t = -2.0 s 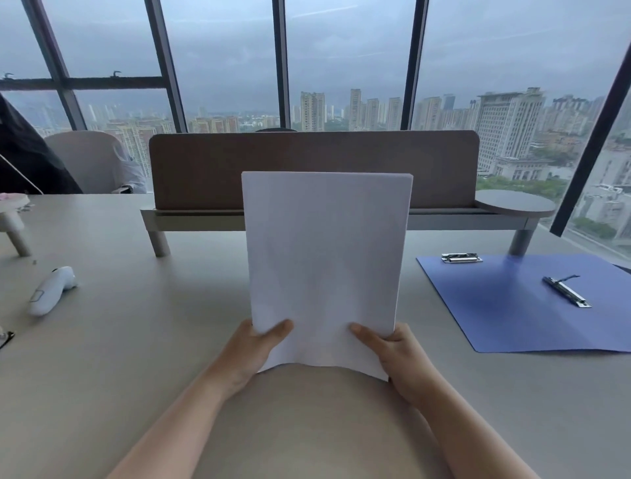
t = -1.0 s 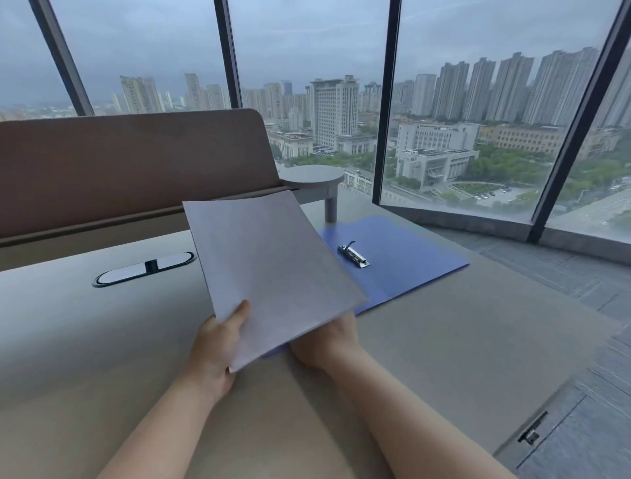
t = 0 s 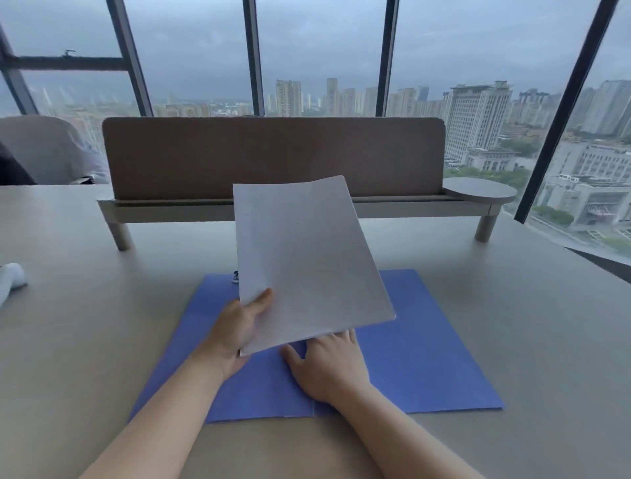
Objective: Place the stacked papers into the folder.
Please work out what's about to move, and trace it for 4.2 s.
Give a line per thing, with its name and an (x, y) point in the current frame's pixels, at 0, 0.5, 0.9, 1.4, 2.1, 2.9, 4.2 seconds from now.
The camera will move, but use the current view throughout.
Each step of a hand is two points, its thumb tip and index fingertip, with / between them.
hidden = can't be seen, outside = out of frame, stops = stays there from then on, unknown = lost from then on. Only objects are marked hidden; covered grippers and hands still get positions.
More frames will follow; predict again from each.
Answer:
stack of white papers: (304, 259) (286, 271) (315, 301) (308, 332) (314, 271) (382, 306) (371, 323)
blue clip folder: (314, 348) (291, 346) stops
left hand: (272, 293)/(283, 289) (245, 307)/(257, 306) (259, 302)/(275, 299) (271, 320)/(280, 311) (256, 278)/(273, 279) (303, 322)/(292, 295) (313, 317)/(300, 283)
right hand: (284, 343)/(297, 321) (355, 265)/(331, 293) (346, 315)/(335, 308) (341, 325)/(330, 322) (345, 294)/(336, 283) (405, 308)/(401, 310) (396, 318)/(397, 316)

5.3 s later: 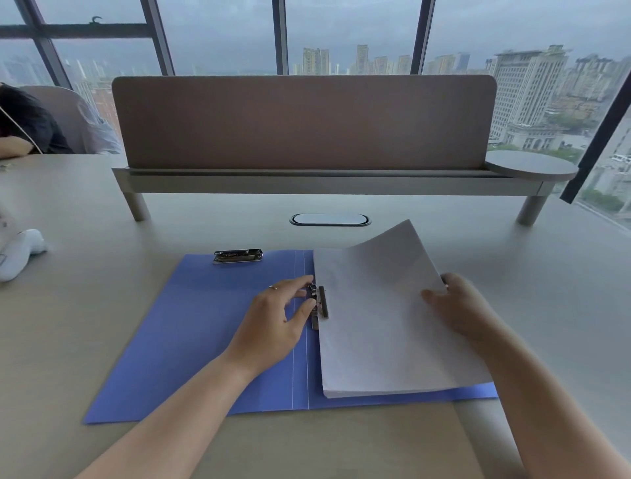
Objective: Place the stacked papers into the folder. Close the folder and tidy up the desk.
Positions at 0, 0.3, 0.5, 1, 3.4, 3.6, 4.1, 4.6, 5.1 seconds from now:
blue clip folder: (302, 332) (302, 332) (302, 332) (302, 332) (398, 317) (393, 319) (409, 319) (578, 296) (595, 279)
left hand: (311, 303)/(313, 278) (312, 314)/(317, 287) (303, 322)/(315, 300) (301, 333)/(323, 310) (337, 319)/(345, 291) (337, 322)/(346, 291) (351, 310)/(352, 284) (527, 285)/(521, 275) (553, 264)/(544, 256)
right hand: (423, 293)/(424, 293) (441, 295)/(436, 307) (439, 294)/(431, 293) (381, 299)/(394, 276) (469, 259)/(459, 259) (447, 218)/(431, 230) (358, 307)/(370, 281) (531, 282)/(528, 265) (549, 261)/(544, 248)

